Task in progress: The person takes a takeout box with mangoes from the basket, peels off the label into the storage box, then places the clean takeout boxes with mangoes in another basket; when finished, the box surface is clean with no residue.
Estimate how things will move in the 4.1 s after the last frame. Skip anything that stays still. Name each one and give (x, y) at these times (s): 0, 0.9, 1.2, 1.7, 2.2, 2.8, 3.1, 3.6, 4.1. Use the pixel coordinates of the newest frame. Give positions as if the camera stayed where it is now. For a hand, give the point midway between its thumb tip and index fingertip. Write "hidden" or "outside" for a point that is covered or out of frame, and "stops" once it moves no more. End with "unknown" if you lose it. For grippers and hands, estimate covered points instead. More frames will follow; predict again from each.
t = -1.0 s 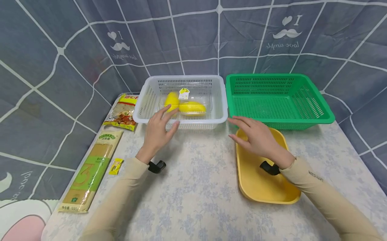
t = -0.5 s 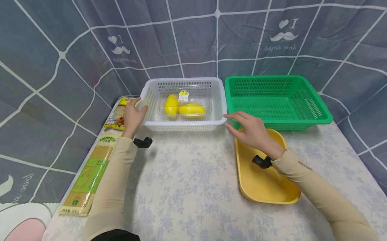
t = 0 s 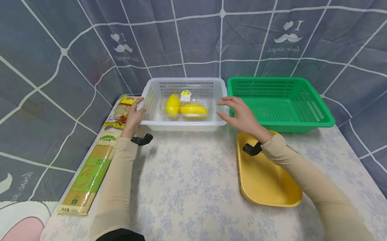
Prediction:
clear plastic takeout box with mangoes: (187, 104) (187, 104) (185, 102) (185, 103) (184, 101) (186, 96) (188, 93) (205, 90) (210, 127)
white and yellow mango label: (186, 96) (186, 96) (186, 96) (186, 96) (183, 95) (185, 90) (187, 88) (207, 84) (212, 121)
right hand: (215, 109) (194, 93) (197, 96) (197, 97) (194, 95) (199, 91) (204, 89) (230, 89) (238, 123)

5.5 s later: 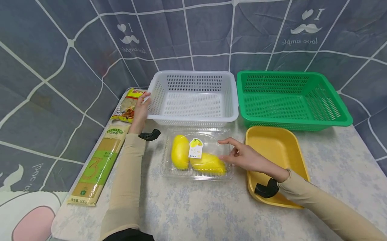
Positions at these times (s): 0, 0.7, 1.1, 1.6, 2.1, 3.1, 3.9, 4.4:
left hand: (147, 95) (144, 95) (155, 109) (188, 148) stops
right hand: (217, 151) (220, 151) (229, 152) (235, 148) (230, 144) (195, 142) stops

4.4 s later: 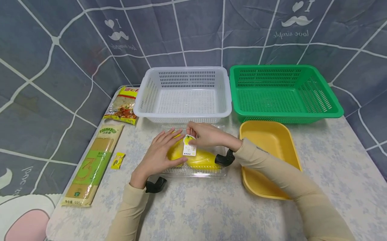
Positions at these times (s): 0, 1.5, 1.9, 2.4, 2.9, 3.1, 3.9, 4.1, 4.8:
white and yellow mango label: (189, 146) (261, 156) stops
right hand: (187, 141) (261, 150) (259, 150) (258, 151) (285, 110) (313, 92) (328, 93) stops

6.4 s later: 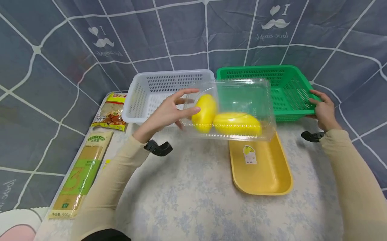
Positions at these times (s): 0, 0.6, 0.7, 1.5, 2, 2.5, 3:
clear plastic takeout box with mangoes: (230, 110) (257, 81) (260, 83) (260, 94) stops
left hand: (197, 100) (236, 76) (241, 77) (247, 85) (244, 88) (244, 86) (251, 96)

